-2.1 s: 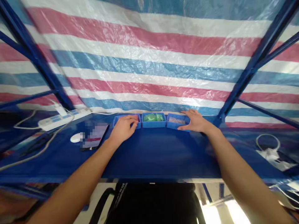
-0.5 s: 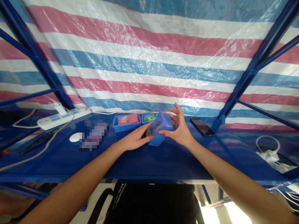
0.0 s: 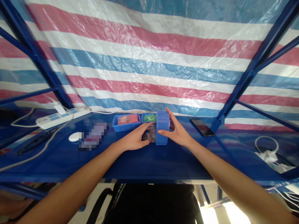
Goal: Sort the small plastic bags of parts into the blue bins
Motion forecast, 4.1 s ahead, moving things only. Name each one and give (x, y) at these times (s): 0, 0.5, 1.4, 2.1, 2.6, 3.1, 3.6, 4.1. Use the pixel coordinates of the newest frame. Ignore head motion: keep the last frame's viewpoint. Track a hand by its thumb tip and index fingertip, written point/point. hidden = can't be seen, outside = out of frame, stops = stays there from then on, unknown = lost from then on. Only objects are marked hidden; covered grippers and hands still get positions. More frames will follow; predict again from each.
blue plastic bin: (163, 128) (154, 126) (156, 121) (178, 111) (178, 115) (181, 120) stops
blue plastic bin: (149, 119) (149, 119) (149, 119) (149, 119) (149, 119) (153, 121) (154, 119) (162, 121)
bunch of clear parts bags: (149, 134) (150, 141) (152, 138) (153, 140) (149, 141) stops
bunch of green parts bags: (149, 118) (149, 118) (149, 118) (149, 118) (149, 118) (153, 118) (155, 115) (163, 117)
left hand: (150, 141)/(156, 123) (156, 151)/(161, 132) (158, 141)/(161, 128) (158, 147)/(162, 138) (146, 126)/(148, 120) (148, 125)/(148, 122) (149, 121)/(150, 119) (153, 126)/(153, 116)
right hand: (159, 133)/(167, 108) (155, 142)/(159, 114) (160, 130)/(163, 112) (172, 117)/(175, 109) (178, 116)/(186, 106) (185, 113)/(187, 109) (176, 117)/(180, 106) (170, 125)/(174, 107)

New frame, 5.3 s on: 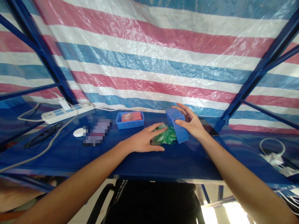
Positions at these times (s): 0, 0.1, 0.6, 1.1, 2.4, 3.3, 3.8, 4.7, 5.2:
blue plastic bin: (177, 125) (178, 125) (188, 123) (183, 115) (160, 119) stops
stack of red parts bags: (131, 116) (131, 116) (131, 116) (131, 116) (131, 116) (131, 116) (137, 115) (138, 115) (136, 108)
left hand: (163, 151)/(169, 129) (163, 151)/(170, 130) (164, 150)/(170, 132) (165, 138)/(167, 120) (152, 121)/(156, 120) (136, 115)/(132, 110) (142, 116)/(131, 109) (141, 117)/(135, 105) (136, 106)/(130, 97)
right hand: (176, 122)/(177, 105) (176, 122)/(176, 106) (180, 117)/(183, 104) (195, 107)/(195, 94) (180, 121)/(174, 113) (175, 121)/(175, 115) stops

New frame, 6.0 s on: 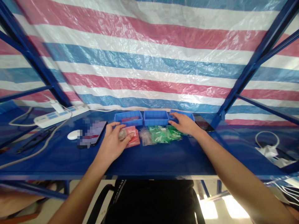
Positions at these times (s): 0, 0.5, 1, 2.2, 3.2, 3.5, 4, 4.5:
single pink parts bag: (130, 119) (130, 119) hidden (132, 123) (130, 128) (136, 131) (135, 133) (127, 126)
left hand: (131, 135)/(126, 127) (135, 116)/(135, 115) (139, 123)/(139, 123) (128, 124)/(132, 124) (131, 143)/(135, 132) (141, 144)/(140, 134) (127, 131)/(126, 132) (122, 116)/(123, 127)

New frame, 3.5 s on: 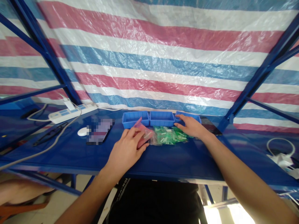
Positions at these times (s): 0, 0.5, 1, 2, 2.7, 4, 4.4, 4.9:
single pink parts bag: (143, 130) (141, 132) (135, 125) (146, 134) stops
left hand: (147, 144)/(147, 133) (134, 129)/(132, 130) (130, 115)/(130, 126) (148, 139)/(150, 130) (152, 121)/(155, 119) (168, 120)/(170, 117) (166, 131)/(171, 123) (164, 123)/(164, 116)

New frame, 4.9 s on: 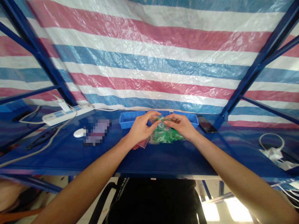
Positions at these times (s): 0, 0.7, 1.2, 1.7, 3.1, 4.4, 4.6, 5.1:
small green parts bag: (162, 122) (163, 119) (165, 123) (165, 120) hidden (135, 119) stops
left hand: (160, 122)/(161, 115) (160, 122)/(162, 118) (162, 127)/(167, 121) (160, 123)/(162, 115) (137, 111)/(139, 109) (159, 126)/(161, 118) (160, 128)/(163, 116) (158, 127)/(160, 113)
right hand: (165, 124)/(165, 120) (168, 121)/(165, 117) (168, 122)/(166, 109) (166, 122)/(165, 122) (162, 131)/(163, 129) (162, 128)/(162, 122) stops

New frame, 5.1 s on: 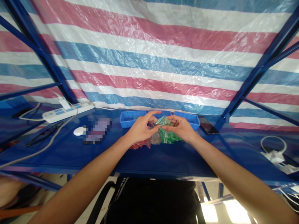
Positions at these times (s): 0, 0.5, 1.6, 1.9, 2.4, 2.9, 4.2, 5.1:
small green parts bag: (164, 122) (164, 123) (165, 125) (163, 120) (163, 124) (163, 119) (139, 117) hidden
left hand: (160, 126)/(162, 113) (158, 129)/(163, 116) (162, 127)/(167, 124) (160, 123)/(162, 118) (163, 132)/(169, 122) (161, 124)/(161, 118) (141, 115)/(140, 115) (146, 110)/(147, 114)
right hand: (163, 129)/(164, 121) (163, 129)/(162, 121) (166, 123)/(163, 117) (166, 122)/(163, 122) (167, 122)/(167, 126) (165, 124)/(164, 119) (167, 119)/(165, 122) (148, 157)/(141, 148)

